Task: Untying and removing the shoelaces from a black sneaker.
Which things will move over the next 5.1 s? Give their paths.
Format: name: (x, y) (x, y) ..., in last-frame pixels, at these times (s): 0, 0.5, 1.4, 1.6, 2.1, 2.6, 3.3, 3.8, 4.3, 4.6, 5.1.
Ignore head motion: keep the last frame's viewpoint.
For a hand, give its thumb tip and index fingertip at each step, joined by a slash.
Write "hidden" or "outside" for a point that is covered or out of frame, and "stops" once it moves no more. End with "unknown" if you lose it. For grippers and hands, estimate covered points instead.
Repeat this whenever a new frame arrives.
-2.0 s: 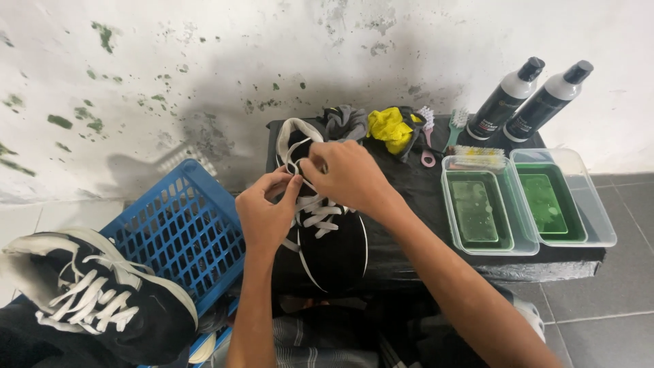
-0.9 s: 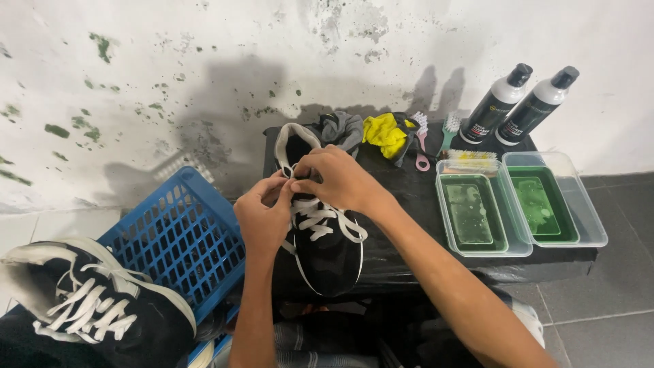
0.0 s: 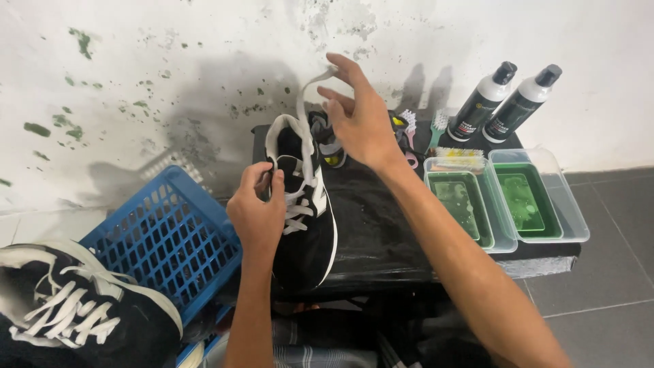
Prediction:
black sneaker with white trim: (301, 204) (299, 207) (303, 208) (304, 207) (305, 207) (319, 216) (320, 217) (321, 218) (322, 218) stops
white shoelace: (299, 199) (306, 206) (302, 208) (302, 206) (305, 212) (324, 221) (326, 224) (321, 218) (328, 225) stops
left hand: (279, 176)/(270, 169) (306, 189)/(304, 182) (283, 188)/(269, 166) (278, 184)/(278, 182) (308, 189)/(305, 177) (323, 189)/(317, 193) (321, 190)/(319, 187) (280, 174)/(281, 183) (320, 186)/(318, 187) (305, 184)/(308, 192) (307, 182)/(307, 173)
right hand: (335, 108)/(331, 57) (336, 209)/(336, 192) (315, 197)/(323, 189) (316, 200)/(322, 191) (313, 200)/(323, 200) (337, 200)/(339, 200) (330, 200)/(336, 195) (333, 196)/(341, 199) stops

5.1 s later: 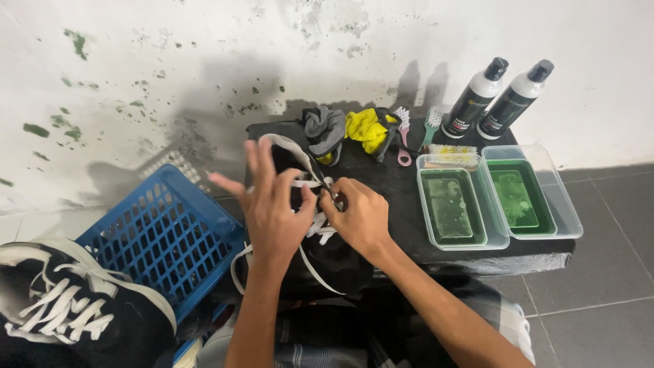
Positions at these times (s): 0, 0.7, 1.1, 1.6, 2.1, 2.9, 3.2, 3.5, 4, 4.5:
white shoelace: (320, 221) (320, 221) (318, 219) (324, 223) (324, 225) (306, 216) (307, 217) (309, 219) (310, 224) (309, 219)
left hand: (299, 181)/(298, 172) (297, 184)/(297, 194) (298, 186)/(288, 157) (321, 187)/(319, 184) (311, 183)/(320, 178) (242, 160)/(234, 154) (285, 176)/(269, 137) (272, 172)/(275, 161) (304, 194)/(280, 222) (297, 195)/(281, 215)
right hand: (327, 193)/(334, 196) (330, 190)/(331, 196) (328, 195)/(336, 184) (330, 192)/(338, 168) (329, 193)/(327, 175) (323, 195)/(320, 195) (316, 197)/(312, 187) (307, 199)/(327, 215) (309, 210)/(312, 205) (322, 194)/(322, 187)

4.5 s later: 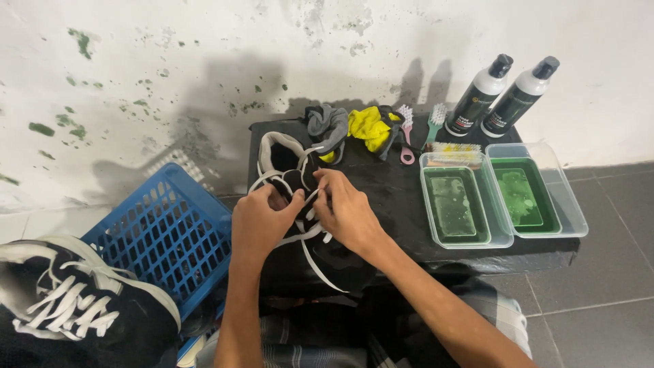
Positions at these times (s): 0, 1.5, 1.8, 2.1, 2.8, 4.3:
white shoelace: (310, 217) (317, 215) (319, 211) (313, 223) (319, 207) (323, 216)
left hand: (297, 193)/(281, 213) (287, 194)/(279, 211) (290, 193)/(280, 204) (291, 192)/(280, 203) (292, 188)/(283, 199) (331, 223)/(331, 194)
right hand: (322, 192)/(322, 185) (322, 180)/(331, 181) (343, 164)/(354, 162) (308, 202)/(306, 196) (381, 145)/(382, 149) (360, 161)/(360, 163)

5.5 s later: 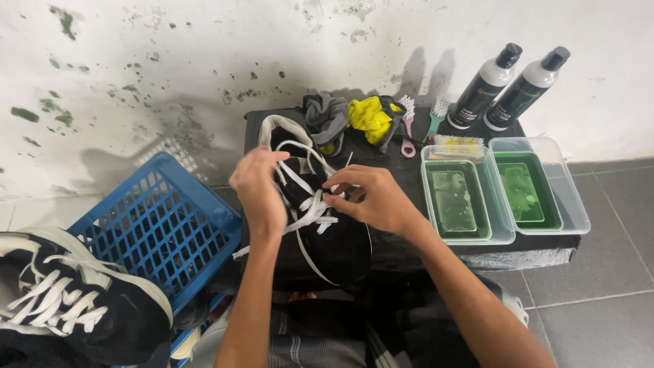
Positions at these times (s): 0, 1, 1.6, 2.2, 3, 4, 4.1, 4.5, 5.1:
white shoelace: (312, 206) (323, 206) (321, 205) (320, 204) (322, 205) (320, 205) (322, 205) (323, 203) (327, 200)
left hand: (266, 151)/(291, 155) (312, 198)/(307, 193) (315, 208)/(309, 191) (312, 207)/(307, 191) (308, 202)/(300, 165) (302, 204)/(284, 167) (303, 202)/(285, 167) (301, 201)/(287, 168) (304, 201)/(293, 169)
right hand: (331, 203)/(326, 185) (338, 193)/(339, 195) (332, 198)/(333, 202) (331, 206)/(337, 202) (339, 203)/(335, 203) (348, 210)/(342, 215) (358, 213)/(357, 226) (349, 231)/(361, 241) (384, 169)/(382, 184)

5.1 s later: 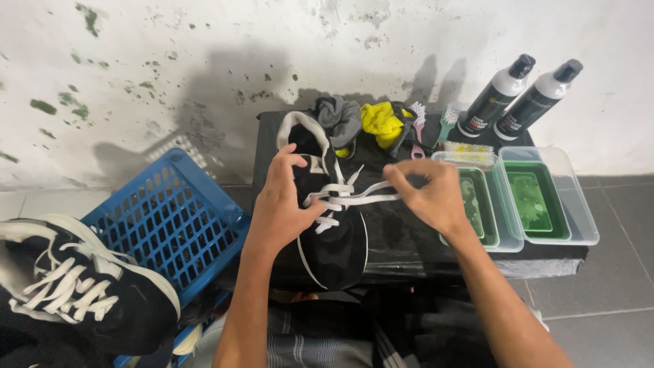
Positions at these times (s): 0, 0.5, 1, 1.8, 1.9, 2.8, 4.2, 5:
left hand: (312, 198)/(303, 166) (312, 201)/(303, 168) (316, 200)/(304, 169) (318, 197)/(316, 193) (318, 195)/(316, 196) (316, 190)/(326, 186) (330, 203)/(326, 193) (315, 183)/(317, 197)
right hand: (393, 169)/(390, 184) (341, 203)/(343, 203) (433, 138)/(423, 144) (428, 137)/(431, 128) (364, 175)/(363, 158) (391, 152)/(391, 146) (361, 202)/(338, 191) (365, 202)/(340, 190)

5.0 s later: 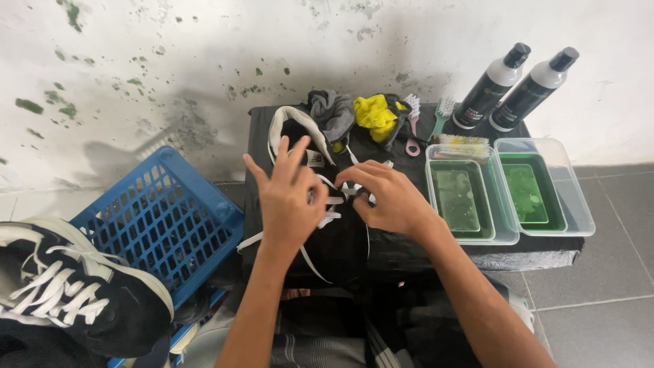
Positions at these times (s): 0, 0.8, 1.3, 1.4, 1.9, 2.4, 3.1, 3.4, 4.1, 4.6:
left hand: (313, 177)/(316, 192) (332, 189)/(329, 190) (319, 176)/(321, 161) (325, 184)/(333, 168) (335, 187)/(333, 189) (332, 189)/(328, 190) (330, 187)/(328, 189) (333, 188)/(329, 191) (329, 187)/(332, 182) (329, 181)/(324, 184)

